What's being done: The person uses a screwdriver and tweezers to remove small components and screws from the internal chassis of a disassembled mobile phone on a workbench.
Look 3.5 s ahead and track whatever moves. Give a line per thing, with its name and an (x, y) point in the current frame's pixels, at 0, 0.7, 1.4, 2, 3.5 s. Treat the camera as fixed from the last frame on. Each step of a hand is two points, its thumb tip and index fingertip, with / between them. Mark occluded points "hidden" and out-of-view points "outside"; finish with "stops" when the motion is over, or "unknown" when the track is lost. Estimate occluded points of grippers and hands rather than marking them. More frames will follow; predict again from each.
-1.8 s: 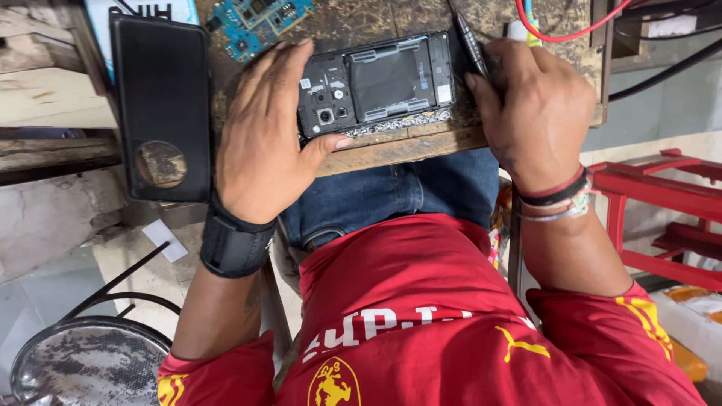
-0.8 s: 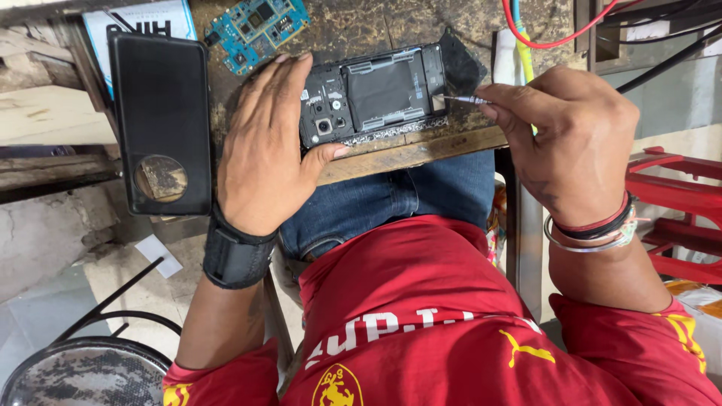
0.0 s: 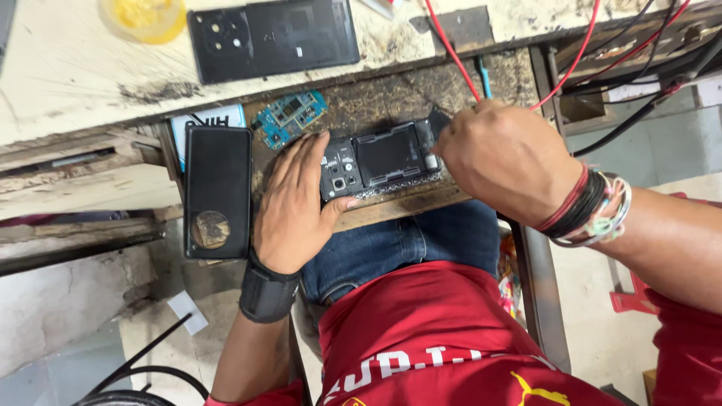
opened black phone chassis: (379, 159) (375, 165) (374, 173) (374, 173) (385, 165)
right hand: (457, 152)/(459, 149) (457, 171)/(447, 160) (449, 183)/(451, 174) (444, 189)/(452, 175) (460, 165)/(458, 155)

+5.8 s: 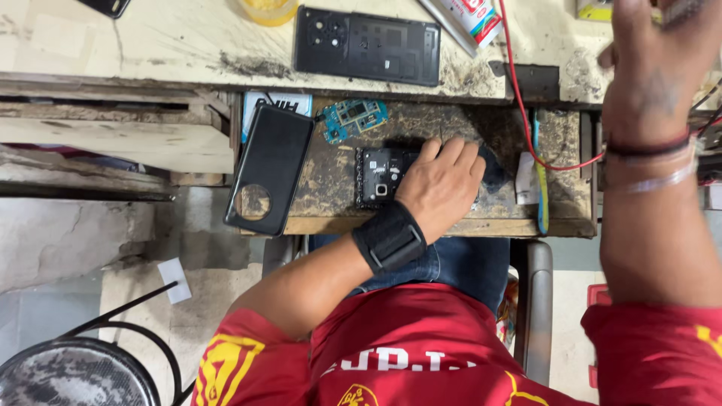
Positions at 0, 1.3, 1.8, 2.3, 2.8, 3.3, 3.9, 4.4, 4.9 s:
silver precision screwdriver: (680, 11) (533, 195) (510, 186) (514, 177) (514, 179) (510, 183) (512, 181) (528, 174) (545, 158)
opened black phone chassis: (395, 177) (424, 184) (426, 181) (426, 176) (424, 185) (417, 195) (425, 192) (440, 181) (444, 157)
left hand: (472, 177)/(469, 167) (393, 214)/(382, 142) (393, 214)/(381, 141) (395, 207)/(386, 142) (390, 217)/(384, 152) (385, 224)/(381, 163) (389, 222)/(385, 161) (406, 210)/(397, 143) (409, 196)/(403, 123)
right hand: outside (508, 191)/(522, 170) (493, 186)/(505, 171) (501, 177)/(502, 171) (503, 181)/(502, 180) (500, 185)/(502, 190) (499, 184)/(506, 182) (518, 181)/(529, 162) (542, 169)/(564, 153)

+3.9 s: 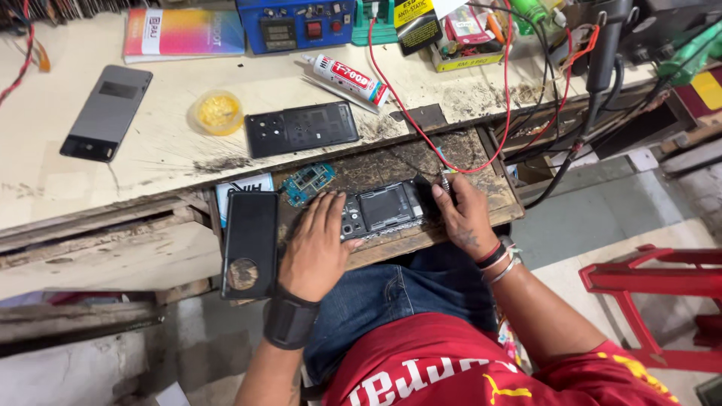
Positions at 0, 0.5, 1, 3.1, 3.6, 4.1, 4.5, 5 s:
silver precision screwdriver: (444, 183) (451, 173) (457, 158) (424, 155) (421, 155) (420, 155) (443, 137) (430, 152)
opened black phone chassis: (378, 210) (387, 199) (385, 181) (382, 186) stops
left hand: (359, 243)/(340, 196) (370, 230)/(345, 180) (369, 218)/(345, 165) (366, 221)/(346, 173) stops
right hand: (436, 189)/(441, 186) (446, 181)/(448, 164) (458, 166)/(468, 150) (436, 151)/(440, 141) (442, 146)/(433, 145) (438, 151)/(436, 146) (448, 150)/(434, 149) (426, 167)/(433, 154)

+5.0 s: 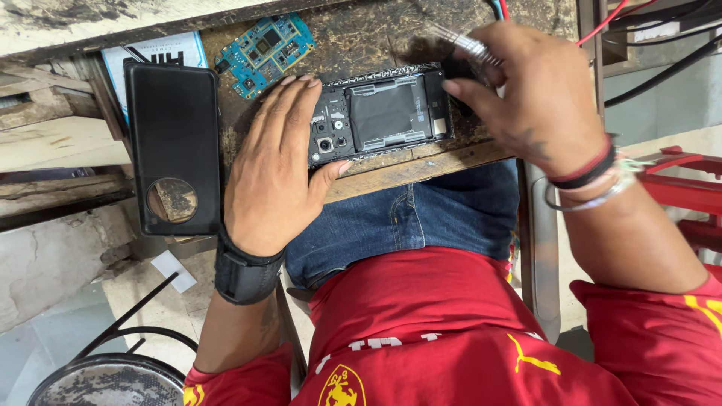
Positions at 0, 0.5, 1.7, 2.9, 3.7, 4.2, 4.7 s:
silver precision screwdriver: (474, 48) (439, 90) (445, 88) hidden hidden (505, 77) (474, 76)
opened black phone chassis: (379, 114) (383, 117) (374, 122) (365, 123) (370, 125) (369, 118) (374, 118)
left hand: (346, 166)/(311, 81) (350, 167)/(311, 81) (348, 170)/(305, 88) (341, 172)/(296, 89) (347, 176)/(304, 93) (342, 171)/(300, 85) (342, 171)/(304, 85)
right hand: (461, 78)/(480, 53) (460, 78)/(463, 70) (463, 93)/(463, 61) unknown

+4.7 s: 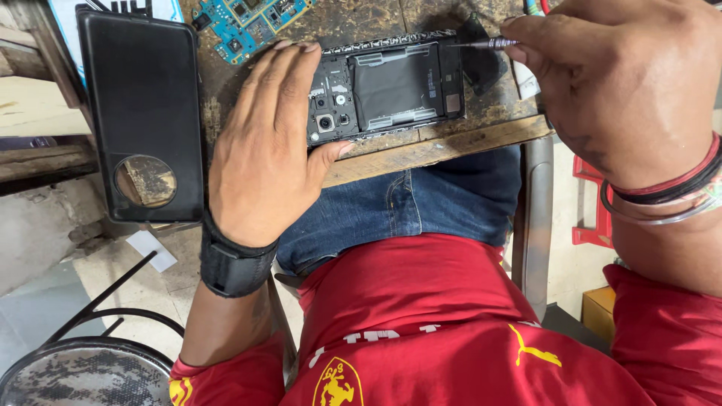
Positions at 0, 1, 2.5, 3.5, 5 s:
silver precision screwdriver: (500, 44) hidden (481, 35) (549, 36) (479, 62)
left hand: (347, 148)/(309, 46) (349, 147)/(311, 45) (349, 150)/(311, 46) (435, 52)/(439, 35) unknown
right hand: (533, 72)/(533, 55) (509, 55)/(493, 46) (498, 40)/(507, 9) (545, 66)/(542, 35) (476, 68)/(486, 45)

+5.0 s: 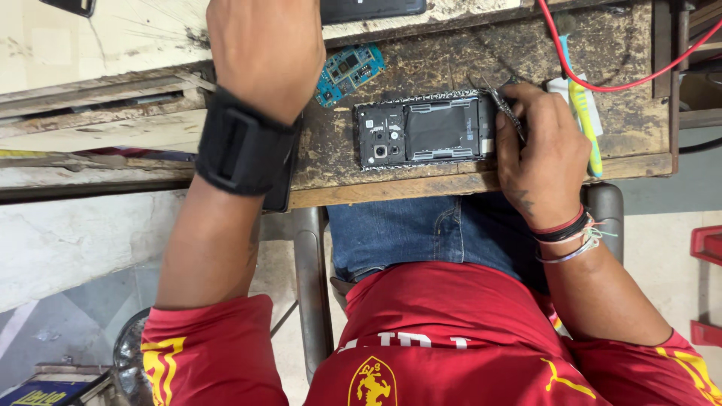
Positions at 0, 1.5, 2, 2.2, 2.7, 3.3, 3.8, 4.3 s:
silver precision screwdriver: (507, 111) (508, 106) (487, 104) (479, 103) (485, 102) (504, 90) (492, 103) (537, 87)
right hand: (505, 115)/(511, 97) (533, 129)/(523, 113) (521, 108)/(519, 102) (515, 98)/(523, 90) (535, 104)/(520, 91) (524, 108)/(517, 96) (530, 105)/(515, 94) (540, 110)/(531, 90)

